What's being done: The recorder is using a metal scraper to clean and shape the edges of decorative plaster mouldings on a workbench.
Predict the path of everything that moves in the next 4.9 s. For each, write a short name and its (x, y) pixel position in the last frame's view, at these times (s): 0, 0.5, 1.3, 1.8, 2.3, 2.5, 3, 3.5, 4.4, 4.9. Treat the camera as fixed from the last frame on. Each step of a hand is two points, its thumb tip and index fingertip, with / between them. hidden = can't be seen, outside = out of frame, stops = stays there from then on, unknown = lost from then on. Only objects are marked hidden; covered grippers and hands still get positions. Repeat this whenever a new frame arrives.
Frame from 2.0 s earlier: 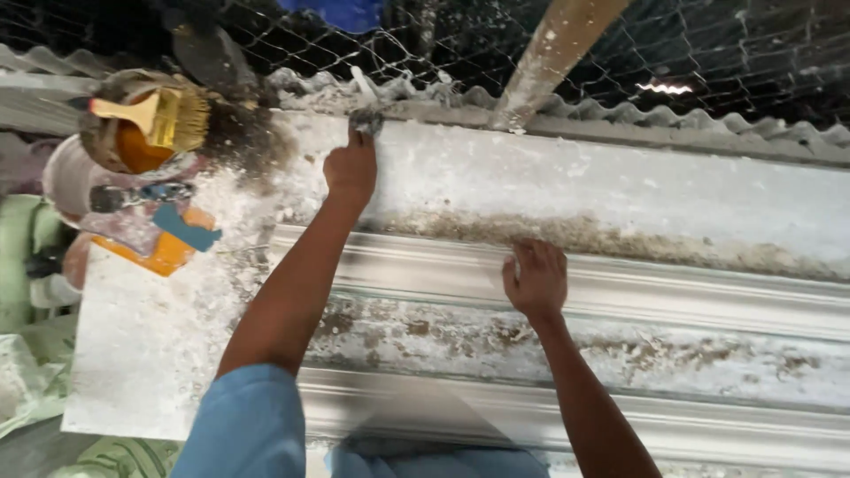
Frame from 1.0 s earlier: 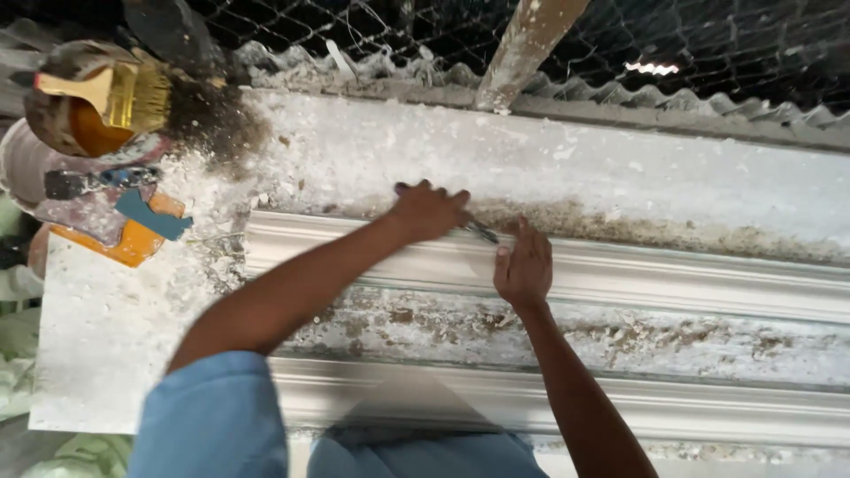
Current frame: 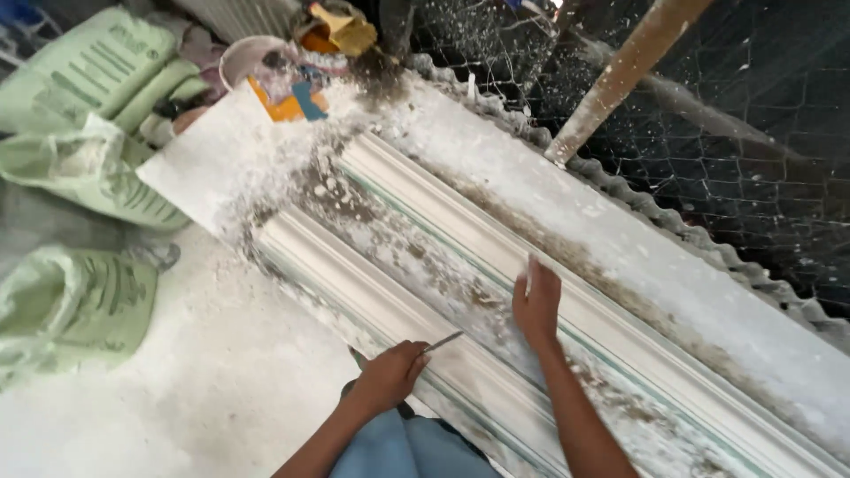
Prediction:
metal scraper with purple handle: (417, 353) (482, 401) (477, 202) (523, 236) (545, 233) (521, 227) (475, 336) (531, 417) (535, 272) (589, 297)
left hand: (423, 358)/(425, 350) (484, 408)/(483, 396) (481, 207)/(489, 213) (522, 243)/(532, 252) (546, 243)/(545, 248) (525, 239)/(532, 245) (476, 348)/(475, 336) (542, 424)/(542, 409) (533, 283)/(554, 285) (597, 314)/(605, 316)
right hand: (521, 278)/(530, 256) (618, 407)/(626, 409) (658, 442)/(670, 456) (638, 428)/(664, 457) (644, 427)/(669, 463) (644, 425)/(670, 456) (674, 400)/(671, 400) (684, 384)/(681, 374) (683, 387)/(685, 378) (674, 389)/(683, 377)

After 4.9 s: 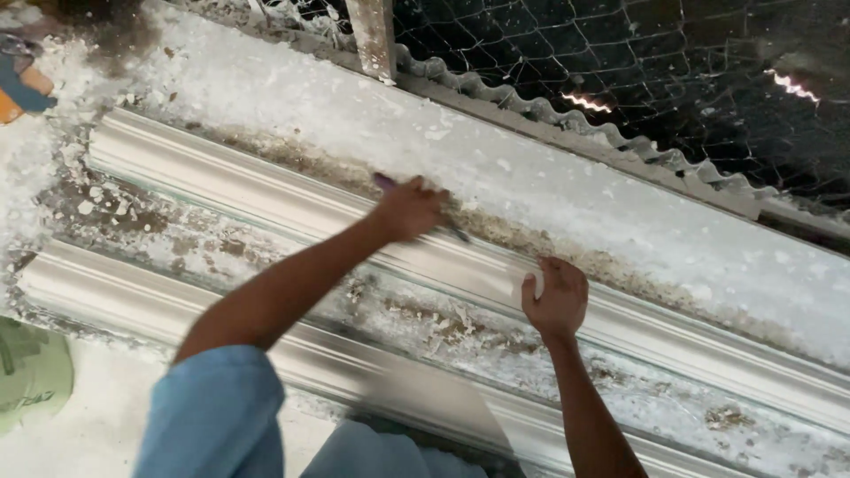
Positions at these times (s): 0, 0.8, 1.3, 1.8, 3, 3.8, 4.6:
metal scraper with purple handle: (422, 208) (472, 224) (507, 231) (648, 290) outside (265, 470) (238, 398)
left hand: (434, 225)/(445, 224) (479, 233)/(488, 236) (510, 243)/(523, 249) (660, 291)/(664, 287) outside outside/(278, 477) (233, 365)/(235, 373)
right hand: (531, 277)/(539, 262) (543, 287)/(558, 263) (707, 349)/(717, 326) (704, 341)/(713, 319) (498, 441)/(493, 426) (315, 390)/(307, 368) (216, 327)/(194, 304)

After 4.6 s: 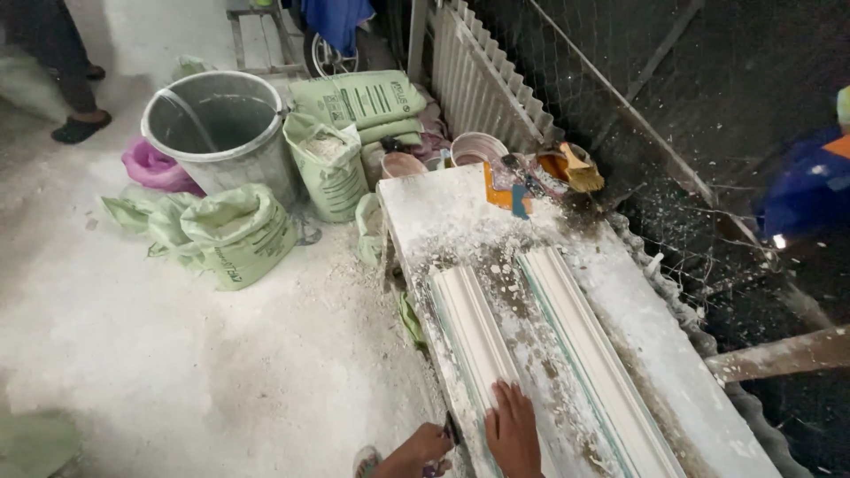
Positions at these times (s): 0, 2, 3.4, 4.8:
metal scraper with purple handle: (433, 466) (390, 464) outside outside
left hand: (453, 441)/(451, 448) outside/(380, 473) outside outside
right hand: (488, 414)/(496, 388) (498, 443)/(493, 424) outside outside

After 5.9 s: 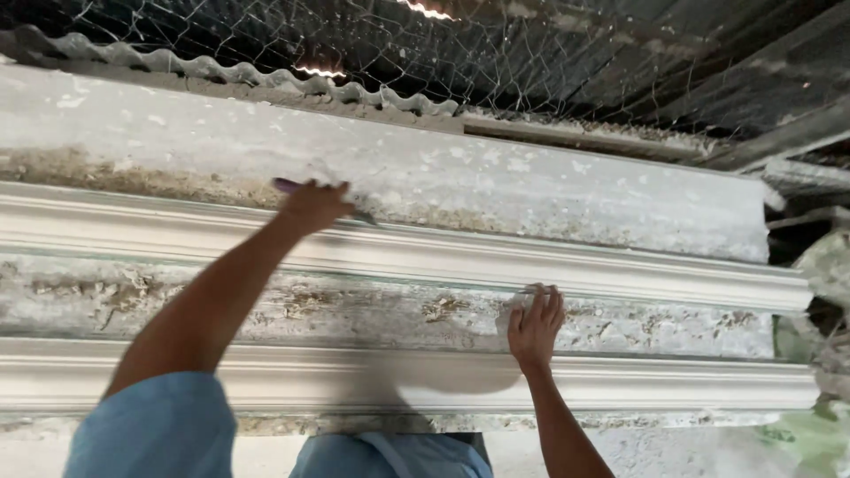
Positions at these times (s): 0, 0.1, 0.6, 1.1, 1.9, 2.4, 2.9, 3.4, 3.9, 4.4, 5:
metal scraper with purple handle: (327, 203) (309, 202) (502, 205) (506, 218) (589, 229) (557, 236) (523, 342) (551, 399) (618, 368) (653, 343) (571, 236)
left hand: (338, 209)/(352, 213) (308, 209)/(329, 213) (518, 216)/(525, 214) (511, 223)/(520, 221) (591, 248)/(607, 243) (558, 244)/(551, 233) (530, 350)/(520, 353) (561, 412)/(554, 411) (626, 384)/(611, 364) (662, 347)/(649, 332) (574, 241)/(576, 227)
right hand: (517, 308)/(537, 285) (520, 308)/(540, 285) (533, 308)/(551, 278) (648, 301)/(666, 276) (650, 308)/(668, 283) (664, 319)/(670, 299) (629, 325)/(642, 304) (657, 317)/(655, 312) (756, 318)/(771, 306) (719, 314)/(735, 291) (698, 312)/(706, 293)

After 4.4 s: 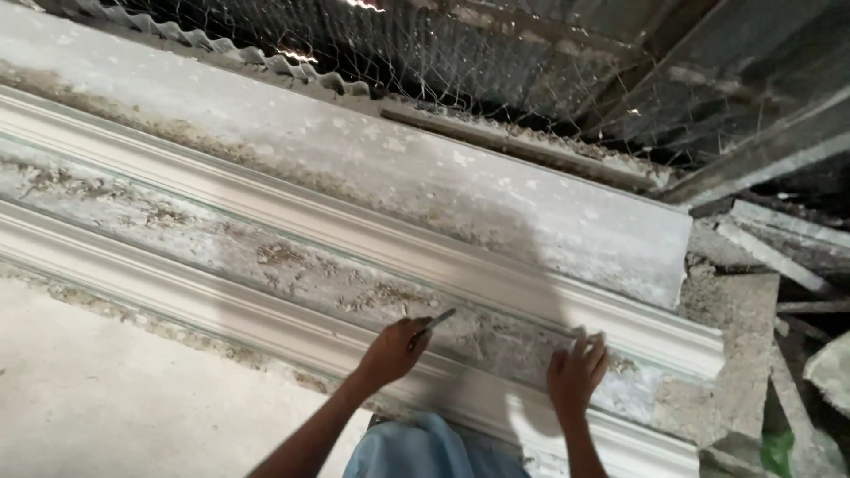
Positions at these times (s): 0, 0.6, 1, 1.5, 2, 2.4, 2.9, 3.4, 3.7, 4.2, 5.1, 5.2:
metal scraper with purple handle: (424, 331) (421, 218) (371, 187) (405, 217) (480, 241) (423, 217) (514, 246) (523, 266) (641, 303) (694, 330) (733, 250) (723, 254)
left hand: (426, 336)/(430, 322) (421, 223)/(432, 212) (371, 197)/(391, 185) (408, 224)/(423, 215) (484, 253)/(487, 253) (434, 230)/(440, 225) (529, 266)/(527, 265) (529, 274)/(546, 277) (656, 317)/(667, 314) (716, 344)/(713, 339) (707, 278)/(709, 270) (696, 289)/(689, 285)
right hand: (563, 353)/(581, 329) (555, 349)/(574, 333) (550, 346)/(571, 330) (546, 353)/(570, 336) (546, 358)/(571, 343) (540, 357)/(568, 336) (531, 363)/(557, 341) (626, 432)/(656, 406) (630, 427)/(662, 405) (651, 430)/(681, 410) stops

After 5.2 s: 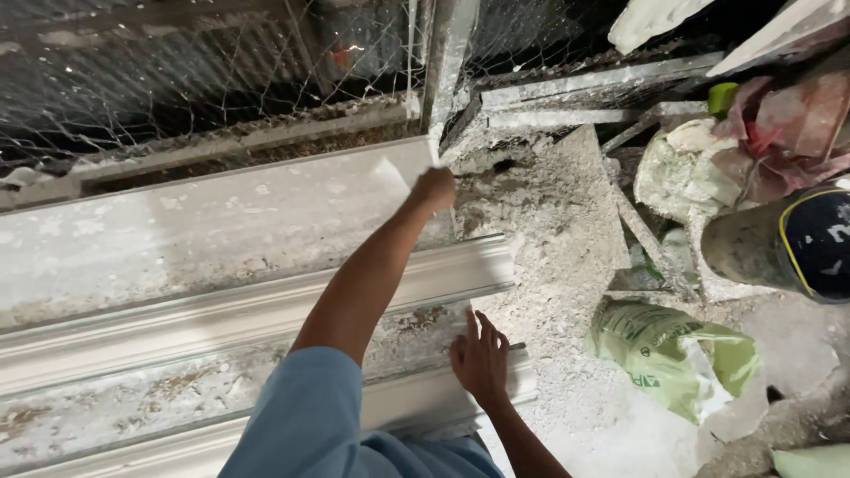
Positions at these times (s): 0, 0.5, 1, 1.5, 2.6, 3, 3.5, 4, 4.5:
metal scraper with purple handle: (446, 153) (400, 198) outside outside outside outside outside outside outside
left hand: (444, 196)/(440, 194) (398, 211)/(388, 206) outside outside outside outside outside outside outside
right hand: (457, 342)/(472, 312) (452, 327)/(459, 301) (335, 343)/(336, 336) outside outside outside outside outside outside

